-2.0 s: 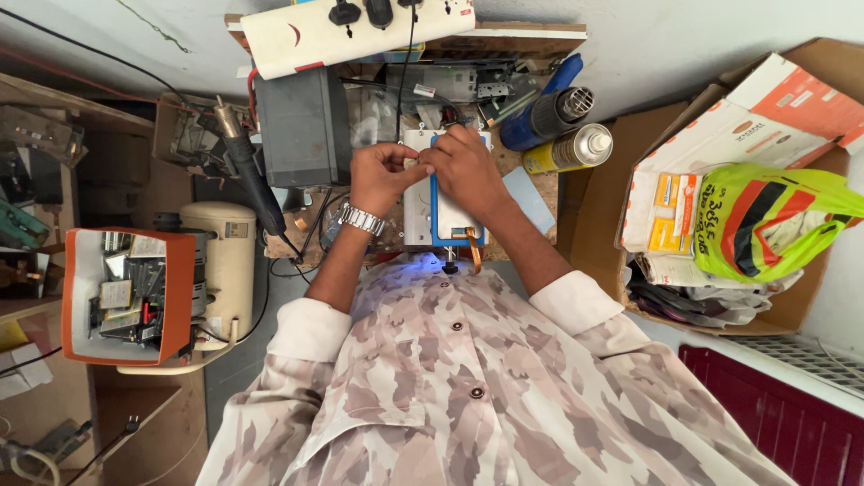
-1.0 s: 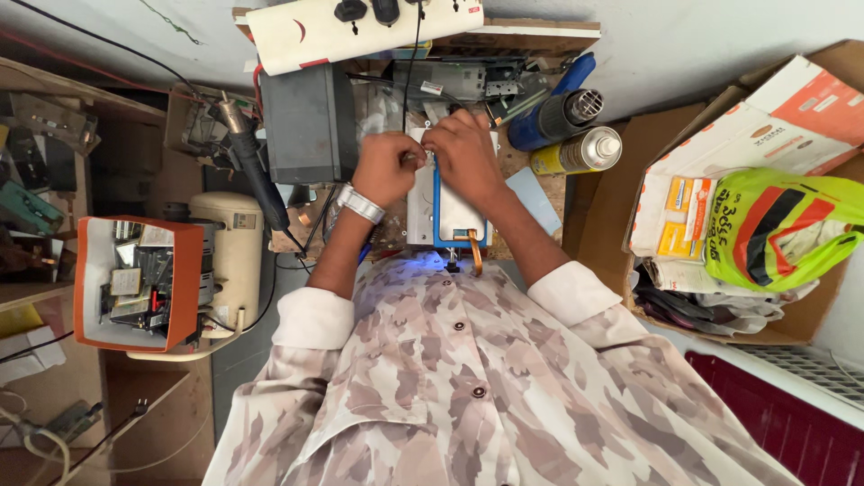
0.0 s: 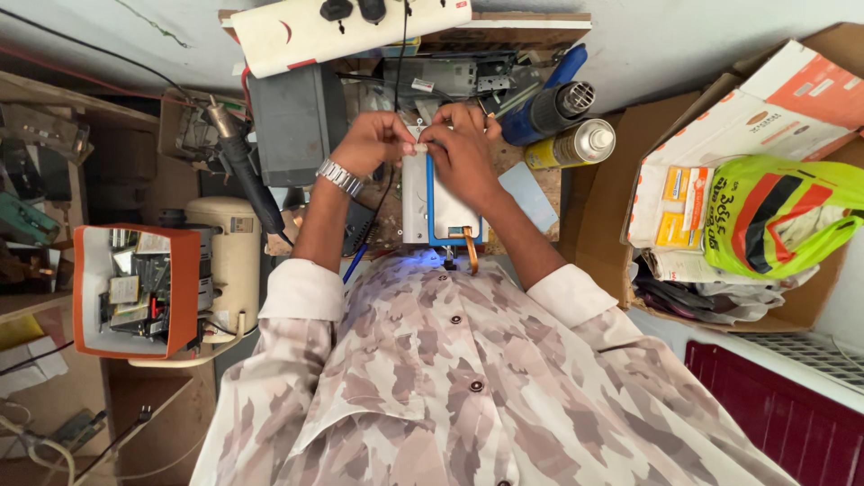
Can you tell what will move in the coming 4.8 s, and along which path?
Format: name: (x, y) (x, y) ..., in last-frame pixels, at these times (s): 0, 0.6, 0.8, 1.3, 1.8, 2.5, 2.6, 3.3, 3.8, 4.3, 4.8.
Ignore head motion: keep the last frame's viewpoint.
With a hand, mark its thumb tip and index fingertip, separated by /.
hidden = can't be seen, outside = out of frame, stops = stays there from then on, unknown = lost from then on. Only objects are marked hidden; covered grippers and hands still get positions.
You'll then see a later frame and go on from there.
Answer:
small white stick-like tool: (419, 146) (421, 136) (422, 141) (421, 142) (408, 142) (398, 158) (398, 159) (391, 151) hidden hidden hidden
clear crumpled plastic film: hidden hidden hidden hidden hidden (516, 206) (508, 203) (512, 194) (522, 200) (507, 197) (506, 192)
left hand: (412, 148)/(412, 143) (418, 141)/(417, 134) (421, 141)/(416, 138) (426, 146)/(422, 138) (418, 144)/(405, 145) (391, 137)/(398, 139) (391, 138)/(398, 141) (381, 141)/(386, 145) (393, 129)/(394, 140) (396, 141)/(395, 150) (389, 151)/(389, 160)
right hand: (427, 151)/(424, 145) (427, 145)/(429, 141) (431, 148)/(429, 143) (463, 143)/(469, 128) (476, 197)/(477, 162) (509, 177)/(509, 182) (502, 175)/(501, 183) (513, 161)/(509, 178) (530, 174)/(522, 190) (518, 170)/(510, 184) (519, 165)/(511, 177)

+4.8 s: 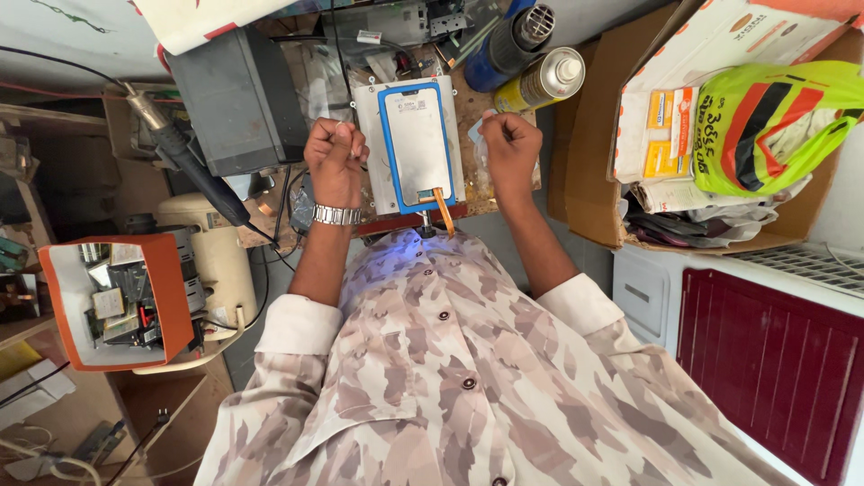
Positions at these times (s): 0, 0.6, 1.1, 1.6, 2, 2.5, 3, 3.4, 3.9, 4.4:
small white stick-like tool: hidden hidden hidden hidden hidden hidden hidden hidden (295, 147) (314, 155)
clear crumpled plastic film: (479, 151) (473, 143) (469, 145) (470, 145) (466, 145) (465, 147) (467, 156) (475, 175) (481, 175) (483, 175)
left hand: (343, 124)/(346, 134) (341, 144)/(344, 151) (343, 159)/(347, 164) (338, 168)/(339, 173) (327, 175)/(333, 180) (316, 176)/(325, 181) (306, 167)/(328, 193) (280, 164)/(314, 192) (299, 137)/(298, 136) (339, 182)/(337, 181)
right hand: (489, 119)/(482, 133) (477, 109)/(474, 125) (471, 111)/(471, 126) (470, 111)/(471, 126) (466, 109)/(467, 124) (460, 111)/(462, 126) (468, 120)/(463, 137) (477, 149)/(472, 155) (484, 146)/(476, 154) (487, 146)/(480, 154)

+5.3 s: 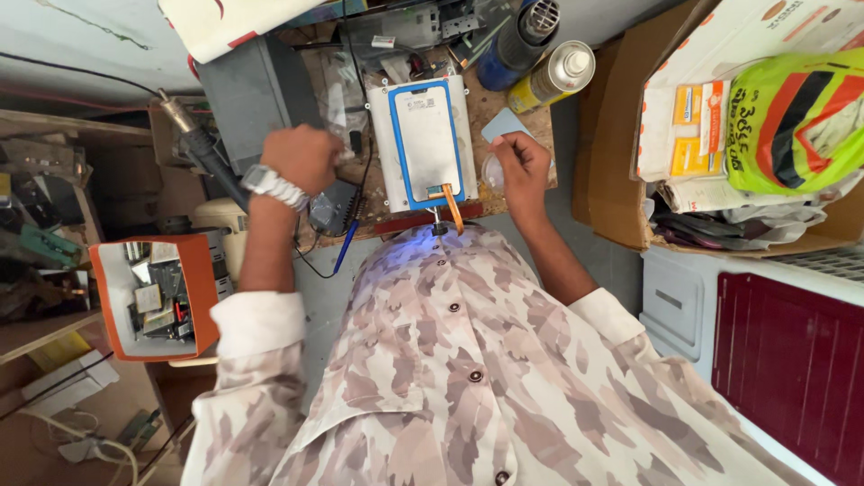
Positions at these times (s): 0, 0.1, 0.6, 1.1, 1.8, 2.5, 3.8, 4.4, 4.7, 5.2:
small white stick-like tool: (351, 171) (355, 172) (339, 94) (344, 79) (338, 107) (333, 132) hidden hidden hidden hidden
clear crumpled plastic film: (494, 170) (490, 171) (488, 170) (492, 191) (528, 198) (529, 200) (517, 191) (505, 177) (505, 174) (500, 163)
left hand: (327, 156)/(337, 150) (336, 175)/(348, 171) (334, 96)/(338, 91) (355, 76)/(339, 85) (373, 151)/(350, 172) (332, 129)/(330, 110) (360, 158)/(365, 195) (394, 173)/(387, 196) (395, 175)/(389, 196) (393, 181)/(384, 205)
right hand: (495, 143)/(489, 152) (494, 143)/(490, 152) (497, 156)/(488, 151) (486, 171)/(493, 173) (538, 168)/(538, 178) (540, 170)/(539, 180) (527, 161)/(525, 171) (515, 146)/(509, 158) (519, 142)/(510, 156) (519, 131)/(505, 149)

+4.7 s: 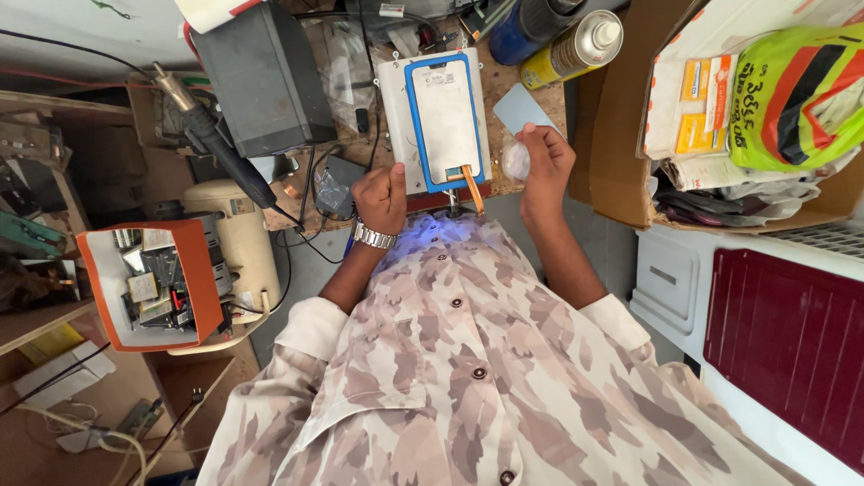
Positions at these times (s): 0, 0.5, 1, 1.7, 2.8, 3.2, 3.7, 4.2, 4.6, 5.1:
clear crumpled plastic film: (516, 161) (510, 149) (509, 138) (513, 131) (517, 140) (509, 170) hidden hidden hidden hidden
left hand: (399, 163)/(393, 185) (398, 170)/(388, 195) (394, 177)/(386, 200) (390, 188)/(383, 211) (387, 210)/(379, 233) (384, 220)/(377, 243) (380, 228)/(377, 253) (374, 240)/(372, 271) (373, 246)/(376, 275) (338, 278)/(354, 304)
right hand: (531, 127)/(521, 142) (532, 115)/(517, 134) (533, 103)/(515, 122) (536, 94)/(517, 114) (532, 100)/(514, 119) (499, 145)/(504, 150) (492, 129)/(490, 139) (491, 121)/(490, 135) (485, 116)/(488, 133) (491, 112)/(496, 131)

